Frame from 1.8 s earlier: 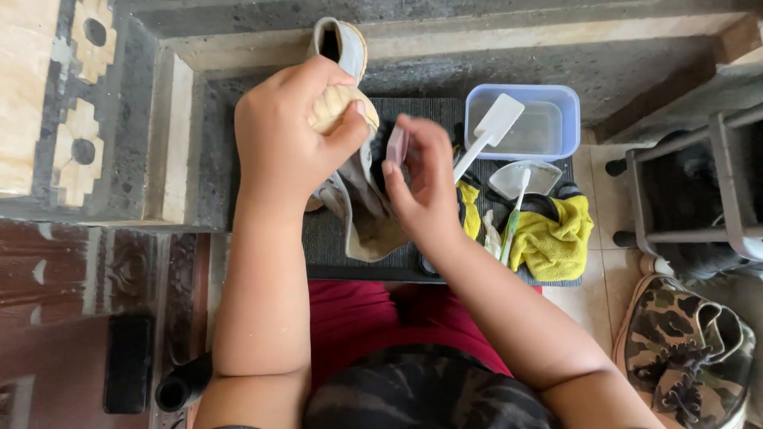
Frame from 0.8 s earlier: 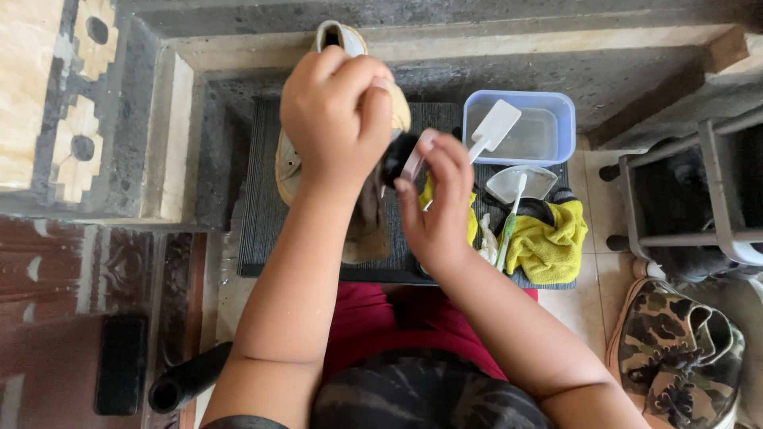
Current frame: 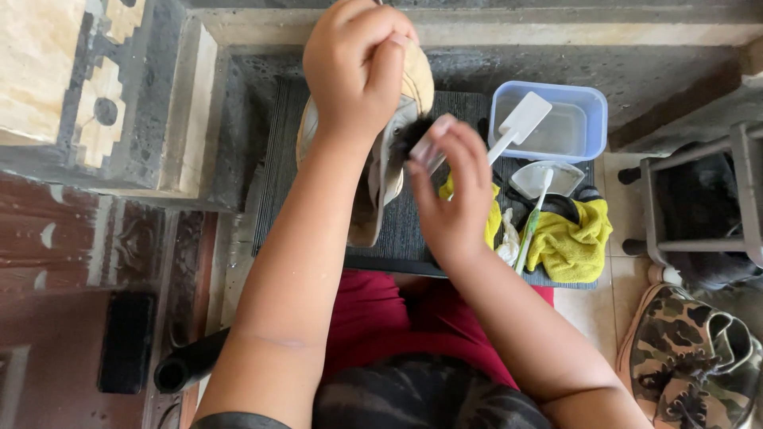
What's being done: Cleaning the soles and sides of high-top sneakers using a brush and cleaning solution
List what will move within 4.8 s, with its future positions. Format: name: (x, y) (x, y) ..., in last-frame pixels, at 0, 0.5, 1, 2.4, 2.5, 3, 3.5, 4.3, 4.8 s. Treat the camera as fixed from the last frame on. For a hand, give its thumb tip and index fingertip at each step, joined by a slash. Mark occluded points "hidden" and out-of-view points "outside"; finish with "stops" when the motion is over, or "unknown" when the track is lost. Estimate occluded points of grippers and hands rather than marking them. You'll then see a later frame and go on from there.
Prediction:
light grey high-top sneaker with tan sole: (396, 137) (391, 145) (379, 146) (388, 144) (379, 141) (391, 140) (398, 124) (400, 122) (397, 131)
pink shoe brush with black bristles: (426, 141) (426, 163) (399, 195) (404, 153) (380, 183) (415, 174) (406, 200) (414, 181) (395, 208)
left hand: (394, 44)/(408, 49) (391, 62)/(411, 75) (365, 35)/(341, 76) (362, 32)/(355, 63) (354, 41)/(347, 70) (364, 30)/(354, 60) (372, 29)/(384, 36) (386, 27)/(400, 39) (376, 29)/(393, 30)
right hand: (417, 160)/(436, 133) (410, 178)/(441, 155) (391, 205)/(410, 190) (397, 171)/(415, 148) (376, 196)/(394, 166) (421, 178)/(448, 143) (411, 205)/(429, 178) (422, 184)/(448, 150) (396, 210)/(405, 184)

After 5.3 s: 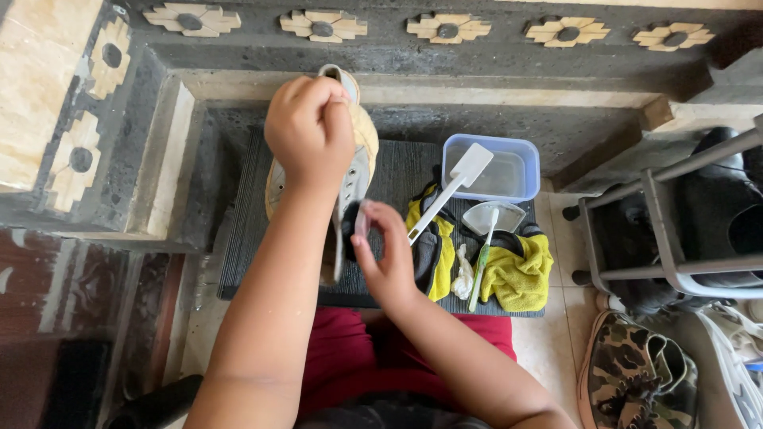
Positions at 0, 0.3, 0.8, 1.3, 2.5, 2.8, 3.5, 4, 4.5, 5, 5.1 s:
light grey high-top sneaker with tan sole: (352, 181) (347, 203) (372, 208) (372, 189) (373, 164) (368, 173) (370, 171) (408, 189) (388, 198) stops
pink shoe brush with black bristles: (358, 226) (358, 244) (375, 240) (385, 208) (397, 191) (421, 141) (394, 189) (429, 182) (429, 194) (411, 192) (423, 176)
left hand: (329, 107)/(343, 111) (317, 132)/(333, 139) (347, 170)/(360, 166) (356, 136)/(358, 145) (368, 90)/(376, 100) (373, 94)/(381, 103) (371, 97)/(374, 107) (396, 188)/(406, 185) (360, 189)/(376, 186) (356, 187)/(374, 179) (362, 179)/(378, 176)
right hand: (358, 236)/(365, 212) (355, 256)/(366, 231) (376, 241)/(386, 217) (389, 214)/(405, 191) (389, 202)/(409, 187) (409, 160)/(434, 132) (383, 202)/(401, 185) (420, 215)/(431, 198) (423, 224)/(440, 201) (416, 201)/(416, 181) (424, 194)/(435, 172)

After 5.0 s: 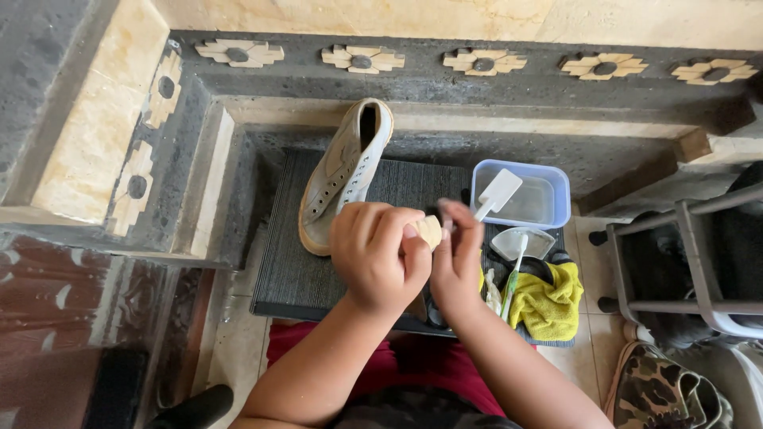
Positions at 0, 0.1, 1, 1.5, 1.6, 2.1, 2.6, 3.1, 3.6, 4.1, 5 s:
light grey high-top sneaker with tan sole: (429, 238) (429, 235) (391, 210) (419, 217) (410, 222) (402, 226) (392, 230) (370, 232) (364, 218) (348, 220) (394, 212)
pink shoe brush with black bristles: (445, 224) (461, 214) (424, 202) (456, 212) (445, 220) (434, 215) (414, 200) (379, 191) (402, 222) (399, 237) (419, 251)
left hand: (401, 228)/(418, 221) (406, 221)/(421, 218) (376, 177)/(392, 154) (427, 214)/(439, 187) (415, 204)/(431, 183) (400, 196)/(420, 178) (385, 192)/(411, 176) (355, 186)/(384, 170) (333, 178)/(362, 162) (310, 182)/(338, 163) (434, 222)/(400, 148)
right hand: (449, 232)/(450, 214) (462, 231)/(473, 211) (421, 203)/(414, 189) (460, 225)/(472, 186) (447, 229)/(453, 202) (429, 237)/(442, 199) (420, 223)/(420, 202) (383, 214)/(374, 188) (408, 236)/(406, 214) (401, 250)/(405, 222) (416, 257)/(433, 226)

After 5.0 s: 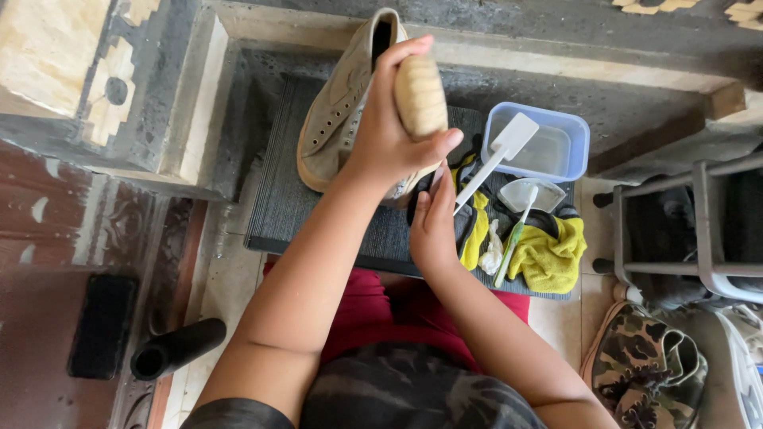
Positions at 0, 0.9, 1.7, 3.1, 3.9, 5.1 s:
light grey high-top sneaker with tan sole: (417, 119) (434, 105) (380, 152) stops
green and white toothbrush: (515, 236) (515, 236) (524, 212) (545, 215) (578, 212) (591, 148)
small white fan-shaped dish: (532, 197) (532, 197) (532, 197) (532, 197) (531, 192) (560, 155)
left hand: (459, 138)/(426, 50) (495, 98)/(455, 48) (560, 242)/(561, 234) (535, 244)/(527, 232) (517, 213)/(522, 188) (555, 160)/(527, 134)
right hand: (424, 194)/(444, 163) (405, 236)/(422, 197) (515, 251)/(515, 240) (555, 240)/(543, 218) (564, 223)/(570, 219) (577, 165)/(593, 146)

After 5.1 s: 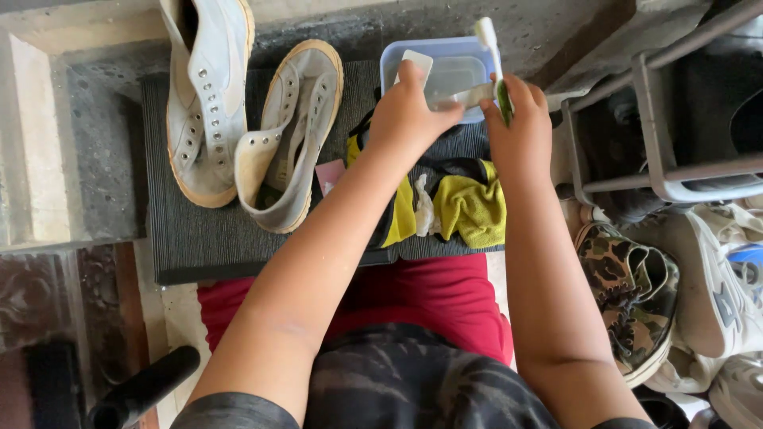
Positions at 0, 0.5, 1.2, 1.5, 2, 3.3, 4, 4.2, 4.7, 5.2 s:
green and white toothbrush: (498, 81) (477, 71) (469, 81) (466, 86) (474, 77) (517, 154) (474, 149) (473, 148) (469, 151) (481, 144)
small white fan-shaped dish: (469, 97) (464, 95) (463, 107) (460, 104) (461, 105) (475, 149) (451, 144) (449, 142) (445, 143) (439, 146)
yellow cloth with dark trim: (470, 206) (470, 206) (470, 206) (470, 206) (470, 206) (470, 206) (469, 218) (471, 226) (470, 226) (460, 227)
left hand: (459, 106)/(424, 83) (463, 102)/(427, 67) (437, 105)/(430, 99) (421, 117)/(428, 114) (456, 108)/(422, 105) (467, 196)/(430, 144) (449, 212)/(459, 166) (452, 224)/(462, 185) (454, 217)/(454, 175) (443, 211)/(441, 191)
right hand: (489, 104)/(502, 76) (478, 95)/(482, 80) (475, 97)/(485, 88) (470, 110)/(486, 116) (474, 97)/(497, 98) (502, 157)/(509, 162) (467, 162)/(479, 159) (463, 160)/(474, 156) (463, 160)/(471, 155) (484, 164)/(499, 150)

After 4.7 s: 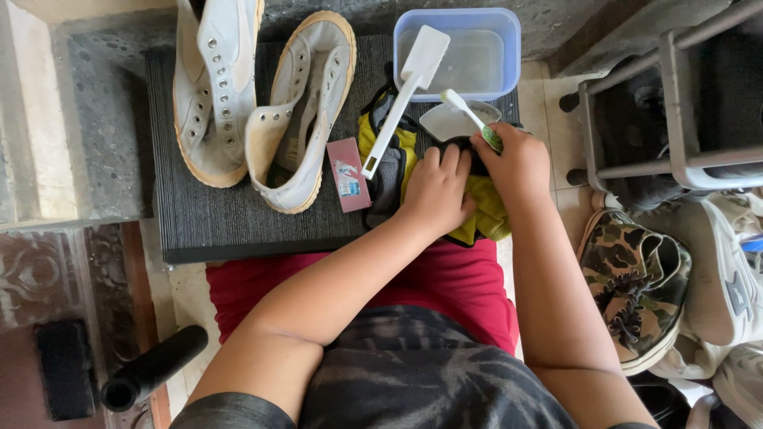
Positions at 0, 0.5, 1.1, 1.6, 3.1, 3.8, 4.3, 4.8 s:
light grey high-top sneaker with tan sole: (300, 114) (300, 114) (300, 114) (300, 114) (300, 114) (300, 114) (289, 110) (265, 109)
green and white toothbrush: (483, 129) (497, 120) (472, 140) (480, 139) (474, 151) (459, 121) (348, 176) (323, 197)
left hand: (466, 197)/(467, 153) (455, 190)/(453, 169) (461, 187)/(456, 172) (460, 187)/(456, 170) (459, 186)/(453, 171) (328, 183)/(313, 162) (289, 173)/(249, 166) (257, 159)/(266, 149)
right hand: (476, 138)/(484, 133) (499, 142)/(516, 127) (483, 154)/(491, 139) (494, 156)/(489, 139) (486, 169)/(481, 153) (471, 152)/(467, 123) (360, 197)/(344, 184) (336, 223)/(323, 188)

